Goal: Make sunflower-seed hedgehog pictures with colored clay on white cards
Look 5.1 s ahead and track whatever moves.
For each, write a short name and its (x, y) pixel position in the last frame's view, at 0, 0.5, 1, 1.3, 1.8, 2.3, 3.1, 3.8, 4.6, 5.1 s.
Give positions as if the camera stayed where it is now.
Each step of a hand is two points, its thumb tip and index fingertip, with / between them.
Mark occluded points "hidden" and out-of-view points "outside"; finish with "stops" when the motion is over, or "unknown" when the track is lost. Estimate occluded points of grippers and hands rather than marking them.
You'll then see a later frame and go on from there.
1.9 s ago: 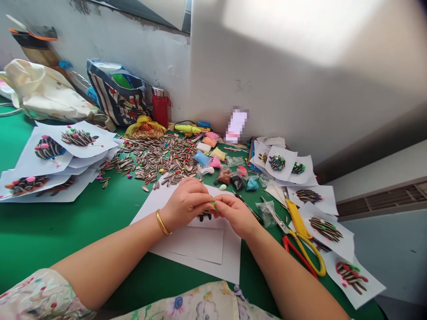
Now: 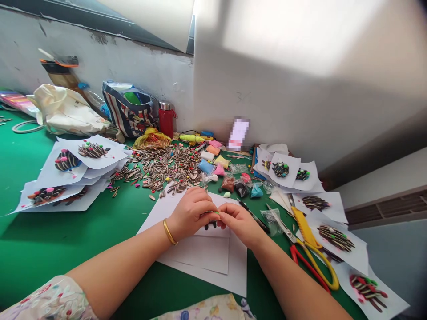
green clay lump: (217, 212) (217, 214) (217, 211) (216, 209) (220, 208) (225, 200) (226, 205) hidden hidden hidden
left hand: (221, 217)/(217, 213) (221, 215)/(218, 215) (219, 215)/(218, 215) (217, 211)/(217, 210) (218, 210)/(214, 210) (212, 200)/(215, 196) (209, 196)/(212, 197) (214, 201)/(213, 207) (212, 197)/(210, 206) (208, 192)/(208, 201)
right hand: (217, 214)/(217, 219) (218, 213)/(218, 219) (219, 213)/(218, 217) (222, 209)/(221, 213) (221, 211)/(218, 209) (227, 203)/(225, 201) (229, 205)/(223, 203) (224, 210)/(218, 206) (216, 219)/(216, 220) (216, 222)/(215, 221)

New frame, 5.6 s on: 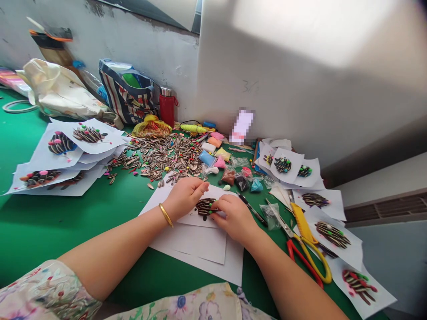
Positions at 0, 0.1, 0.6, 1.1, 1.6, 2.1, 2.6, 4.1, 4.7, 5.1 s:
left hand: (208, 184)/(207, 193) (208, 184)/(207, 193) (209, 184)/(207, 193) (208, 184)/(208, 193) (209, 186)/(208, 193) (217, 201)/(220, 198) (216, 198)/(214, 202) (213, 195)/(213, 194) (217, 198)/(210, 199) (211, 191)/(215, 192)
right hand: (214, 213)/(212, 212) (214, 213)/(211, 212) (214, 212)/(211, 212) (214, 211)/(211, 211) (226, 201)/(225, 200) (220, 202)/(219, 201) (222, 204)/(218, 203) (224, 198)/(222, 200) (226, 199)/(224, 195) (227, 197)/(224, 194)

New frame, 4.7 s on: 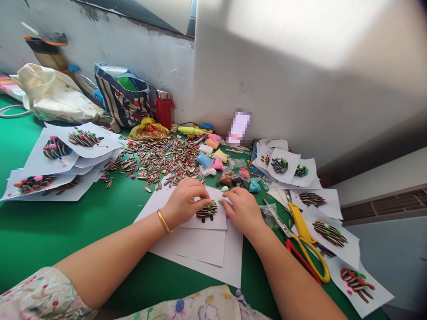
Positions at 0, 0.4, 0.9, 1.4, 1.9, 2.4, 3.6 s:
left hand: (214, 201)/(207, 201) (209, 193)/(212, 194) (210, 195)/(211, 197) (208, 191)/(208, 195) (211, 195)/(203, 204) (214, 202)/(210, 204) (203, 192)/(194, 201)
right hand: (224, 201)/(222, 197) (224, 199)/(222, 196) (224, 206)/(219, 203) (225, 202)/(220, 197) (222, 203)/(215, 200) (220, 204)/(212, 200) (206, 210)/(204, 210)

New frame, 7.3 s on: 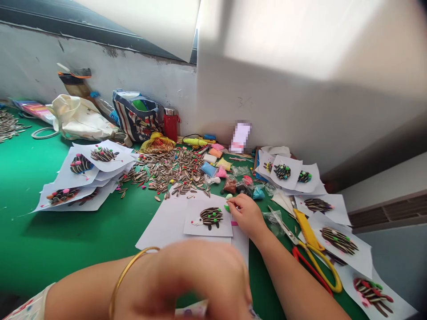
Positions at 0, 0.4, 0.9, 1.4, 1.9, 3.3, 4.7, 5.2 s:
green clay lump: (228, 208) (228, 208) (230, 203) (223, 210) hidden (220, 214) (212, 196) (209, 189)
left hand: (226, 273)/(247, 258) (199, 183)/(195, 191) (204, 189)/(202, 194) (217, 209)/(217, 210) (219, 212)/(223, 210) (219, 214)/(220, 213) (211, 198)/(214, 197) (206, 192)/(210, 188)
right hand: (230, 203)/(226, 205) (234, 201)/(231, 202) (232, 206)/(229, 205) (223, 212)/(219, 211) (222, 212)/(218, 214) (221, 212)/(220, 216) (234, 199)/(228, 196) (233, 200)/(230, 198)

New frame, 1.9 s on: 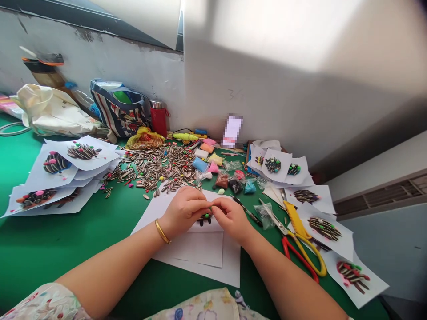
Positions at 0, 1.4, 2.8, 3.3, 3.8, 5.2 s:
green clay lump: hidden (210, 211) (202, 193) (199, 185) hidden hidden
whitish clay ball: (221, 191) (221, 191) (221, 191) (221, 193) hidden (213, 206)
left hand: (210, 209)/(213, 206) (209, 211)/(211, 209) (201, 195)/(204, 194) (196, 189)/(200, 184) (197, 193)/(200, 193) (210, 206)/(212, 204)
right hand: (212, 208)/(209, 210) (211, 209)/(211, 212) (225, 194)/(219, 191) (225, 195)/(222, 194) (223, 194)/(217, 193) (211, 205)/(210, 207)

